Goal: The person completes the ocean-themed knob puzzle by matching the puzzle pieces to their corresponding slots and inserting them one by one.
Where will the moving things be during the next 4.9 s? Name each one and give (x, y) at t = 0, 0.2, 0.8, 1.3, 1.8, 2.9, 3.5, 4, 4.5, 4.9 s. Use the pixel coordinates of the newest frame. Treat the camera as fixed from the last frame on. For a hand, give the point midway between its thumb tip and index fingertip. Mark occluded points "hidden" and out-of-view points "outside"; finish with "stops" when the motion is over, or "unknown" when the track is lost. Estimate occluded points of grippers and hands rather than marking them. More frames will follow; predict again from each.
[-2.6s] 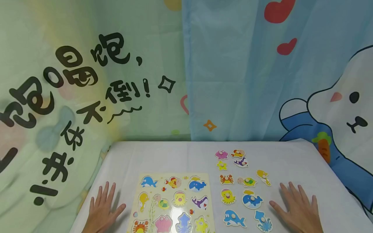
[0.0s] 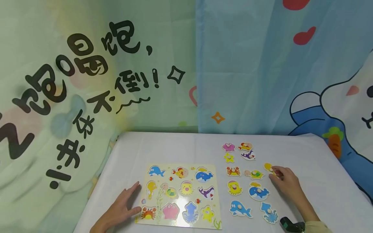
yellow seahorse puzzle piece: (270, 169) (270, 168) (270, 168) (267, 168) (231, 169) (151, 189) stops
left hand: (150, 190) (152, 193) (152, 198) stops
right hand: (276, 169) (275, 169) (276, 168) (273, 166) (239, 169) (162, 186) (160, 187) (159, 189) (160, 187) (180, 180)

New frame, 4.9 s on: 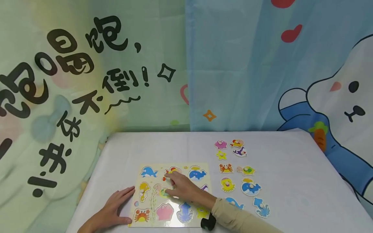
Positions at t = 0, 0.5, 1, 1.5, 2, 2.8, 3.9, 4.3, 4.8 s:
pink shell puzzle piece: (220, 144) (220, 144) (219, 145) (219, 144) (212, 145) (166, 193) (161, 212) stops
right hand: (174, 180) (216, 141) (226, 142) (226, 142) (219, 143) (178, 188) (172, 207) stops

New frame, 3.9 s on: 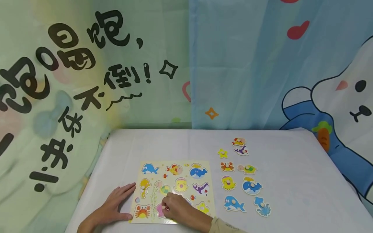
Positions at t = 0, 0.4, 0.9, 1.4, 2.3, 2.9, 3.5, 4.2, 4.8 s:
red and yellow fish puzzle piece: (238, 142) (238, 142) (238, 142) (238, 142) (238, 142) (237, 142) (217, 143) (174, 169) (172, 170)
right hand: (172, 204) (171, 205) (172, 205) (179, 199) (245, 137) (243, 139) (224, 141) (183, 164) (182, 167)

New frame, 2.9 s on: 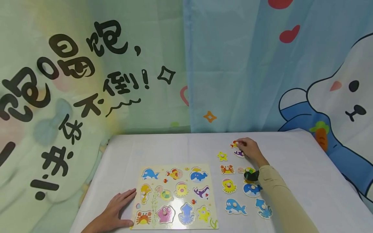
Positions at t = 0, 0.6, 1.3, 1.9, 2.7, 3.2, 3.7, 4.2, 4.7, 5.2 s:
red and yellow fish puzzle piece: (236, 144) (217, 146) (174, 173) stops
right hand: (242, 142) (223, 143) (183, 168) (182, 171) (182, 171) (183, 171) (187, 168) (226, 160) (232, 167) (232, 168)

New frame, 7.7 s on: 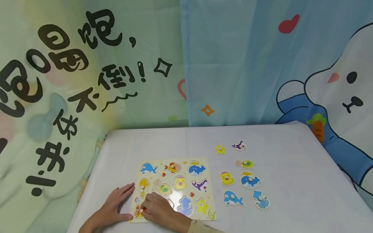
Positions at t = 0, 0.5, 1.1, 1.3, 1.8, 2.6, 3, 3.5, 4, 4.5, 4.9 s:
yellow octopus puzzle piece: (227, 179) (227, 179) (227, 179) (227, 179) (227, 179) (226, 178) (223, 177) (185, 182) (179, 184) stops
right hand: (152, 206) (153, 204) (154, 204) (162, 201) (225, 172) (232, 176) (228, 175) (194, 179) (188, 180) stops

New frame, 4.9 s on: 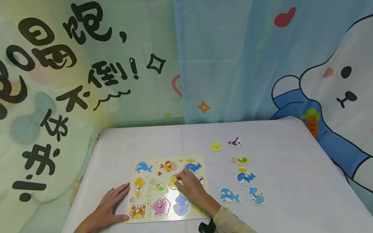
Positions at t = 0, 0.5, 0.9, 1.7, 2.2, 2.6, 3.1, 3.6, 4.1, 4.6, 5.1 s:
green turtle puzzle piece: (242, 161) (242, 161) (242, 161) (242, 161) (240, 161) (240, 161) (240, 161) (239, 160) (205, 166) (162, 185) (159, 186)
right hand: (184, 179) (184, 179) (189, 175) (252, 154) (246, 158) (246, 158) (246, 157) (246, 157) (213, 163) (173, 180) (168, 183)

